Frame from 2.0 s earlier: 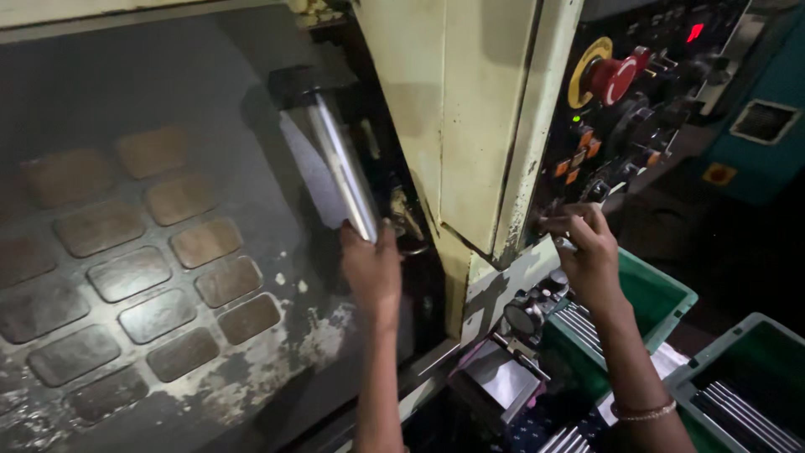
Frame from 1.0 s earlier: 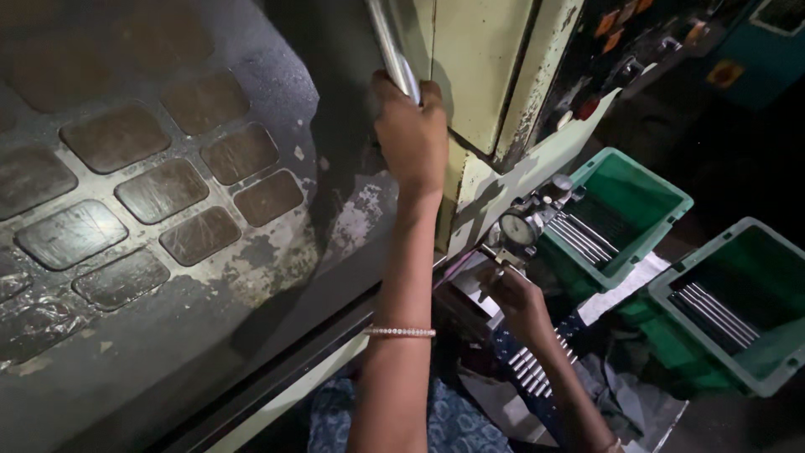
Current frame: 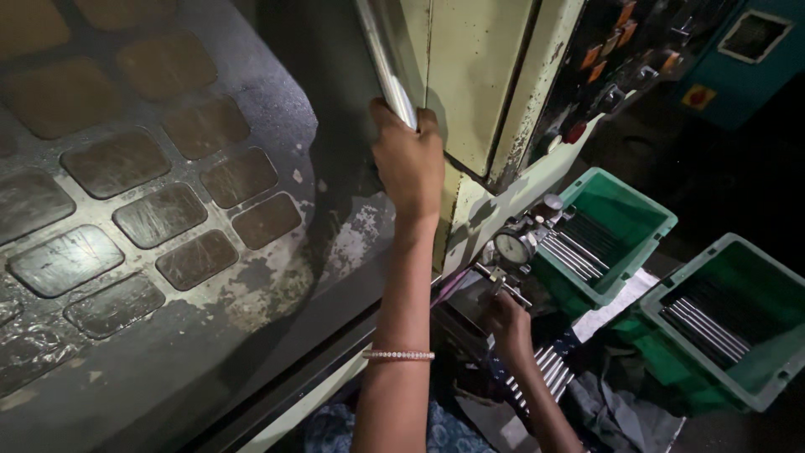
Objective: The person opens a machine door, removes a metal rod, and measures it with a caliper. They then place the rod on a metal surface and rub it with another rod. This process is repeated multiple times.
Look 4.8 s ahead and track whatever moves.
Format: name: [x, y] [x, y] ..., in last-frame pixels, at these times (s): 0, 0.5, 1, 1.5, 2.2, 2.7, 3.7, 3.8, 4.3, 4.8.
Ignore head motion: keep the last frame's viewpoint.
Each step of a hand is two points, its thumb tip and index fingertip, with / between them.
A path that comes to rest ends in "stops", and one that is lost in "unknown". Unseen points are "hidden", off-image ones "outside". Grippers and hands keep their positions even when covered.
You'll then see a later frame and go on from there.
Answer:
shiny metal rod: [503, 286] [494, 279] [492, 275] [498, 283] [494, 276] [493, 275] [483, 322] [457, 347] [489, 311] [478, 327]
dark metal caliper gauge: hidden hidden hidden hidden hidden hidden [463, 331] [447, 341] [453, 347] [454, 342]
left hand: [418, 109]/[391, 98] [417, 115]/[385, 99] [415, 111]/[384, 98] [414, 112]/[388, 102] [414, 110]/[386, 98] [416, 109]/[391, 105] [448, 312]/[456, 304] [437, 314]/[456, 309] [448, 317]/[461, 315] [446, 317]/[459, 322]
right hand: [493, 321]/[484, 297] [488, 303]/[487, 279] [483, 295]/[486, 275] [478, 321]/[474, 304] [484, 296]/[484, 278] [496, 286]/[492, 274] [484, 333]/[482, 310] [461, 359]/[460, 335] [480, 313]/[475, 318] [492, 332]/[486, 326]

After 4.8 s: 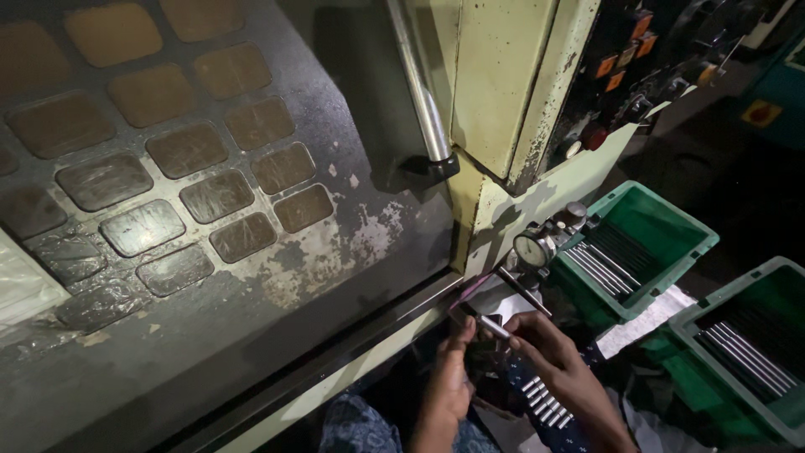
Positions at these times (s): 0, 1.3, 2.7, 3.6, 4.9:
shiny metal rod: [499, 332] [499, 356] [508, 323] [491, 347] [484, 336]
dark metal caliper gauge: [475, 346] [474, 369] [469, 371] [469, 378] [459, 375]
left hand: [468, 320]/[481, 327] [478, 333]/[488, 343] [466, 321]/[483, 333] [476, 333]/[481, 357] [452, 329]/[472, 344]
right hand: [513, 338]/[508, 333] [492, 376]/[489, 364] [516, 323]/[506, 323] [502, 361]/[493, 363] [495, 355]/[490, 341]

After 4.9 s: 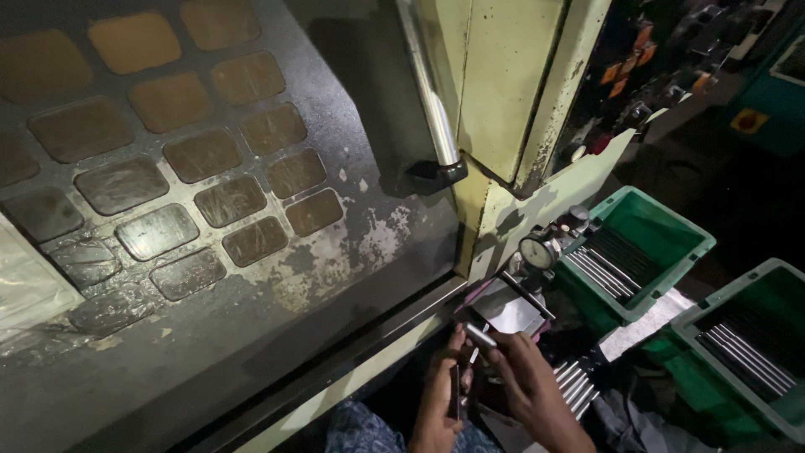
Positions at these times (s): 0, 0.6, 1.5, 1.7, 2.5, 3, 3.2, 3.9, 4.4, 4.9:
shiny metal rod: [485, 341] [482, 354] [532, 350] [497, 332] [472, 350] [524, 291] stops
dark metal caliper gauge: [460, 380] [457, 389] [443, 381] [462, 389] [459, 367] hidden hidden hidden hidden hidden
left hand: [454, 334]/[473, 349] [463, 339]/[470, 352] [439, 328]/[444, 339] [460, 331]/[466, 357] [443, 314]/[456, 313] [451, 334]/[453, 322] [451, 336]/[454, 326] [452, 339]/[457, 332] [438, 333]/[446, 332] [448, 334]/[456, 335]
right hand: [497, 360]/[491, 346] [501, 367]/[479, 359] [506, 357]/[500, 360] [488, 336]/[484, 341] [472, 373]/[476, 359] [532, 289]/[538, 279] [529, 289]/[536, 287] [524, 330]/[525, 310] [509, 329]/[507, 321] [510, 316]/[512, 297]

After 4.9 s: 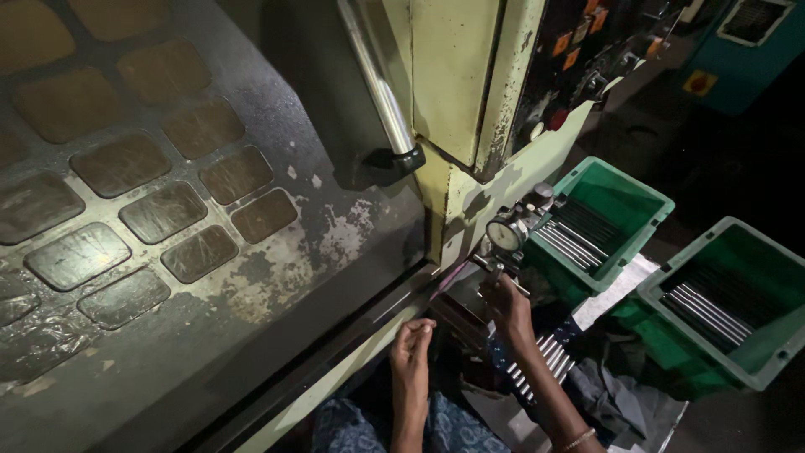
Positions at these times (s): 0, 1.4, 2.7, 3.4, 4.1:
shiny metal rod: [501, 277] [578, 237] [583, 236] hidden hidden
shiny metal rod: hidden hidden [541, 359] [464, 327] [423, 312]
left hand: [424, 324]/[433, 323] [529, 338]/[525, 332] [547, 358]/[539, 339] [411, 336]/[406, 325] [339, 326]/[338, 310]
right hand: [486, 298]/[486, 279] [557, 233]/[558, 230] [526, 346]/[503, 337] [441, 316]/[429, 325] [397, 288]/[383, 278]

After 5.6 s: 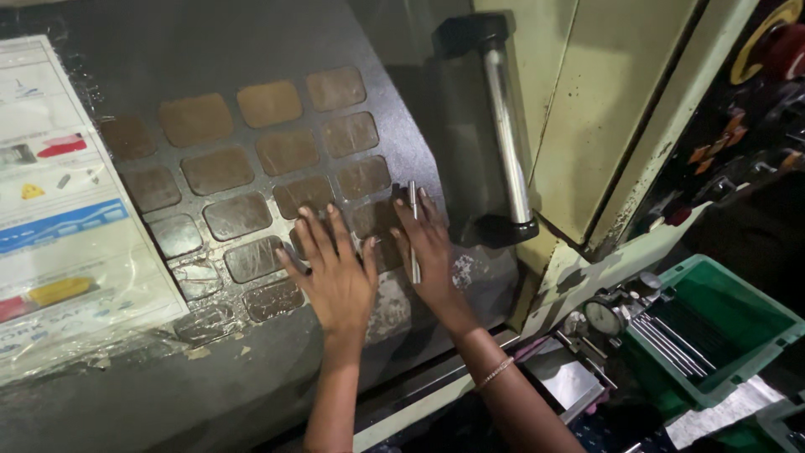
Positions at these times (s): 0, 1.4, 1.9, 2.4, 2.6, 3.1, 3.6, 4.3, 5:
shiny metal rod: [414, 233] [409, 239] [402, 245] [403, 247] [413, 238] [410, 246] [418, 243] [416, 238] [415, 237]
right hand: [396, 231]/[399, 202] [392, 238]/[394, 208] [387, 243]/[384, 215] [388, 242]/[387, 216] [396, 235]/[396, 207] [397, 242]/[396, 216] [404, 237]/[404, 211] [404, 231]/[404, 204] [404, 230]/[404, 203]

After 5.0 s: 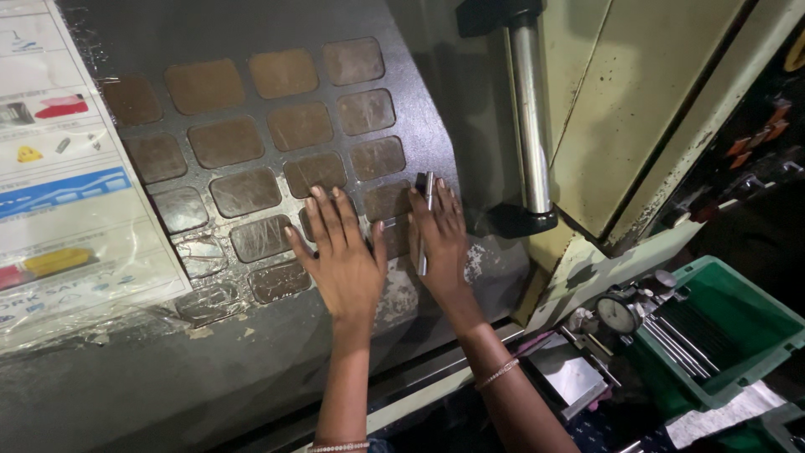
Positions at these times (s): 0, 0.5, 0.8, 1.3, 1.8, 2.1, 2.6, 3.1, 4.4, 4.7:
shiny metal rod: [425, 224] [425, 223] [432, 230] [428, 224] [426, 235] [432, 234] [432, 233] [430, 233] [419, 242] [443, 234]
right hand: [414, 217]/[415, 189] [414, 216]/[414, 189] [422, 222]/[422, 198] [414, 214]/[417, 188] [416, 226]/[413, 202] [423, 225]/[421, 198] [419, 227]/[423, 204] [417, 227]/[422, 206] [406, 244]/[406, 221] [429, 229]/[432, 208]

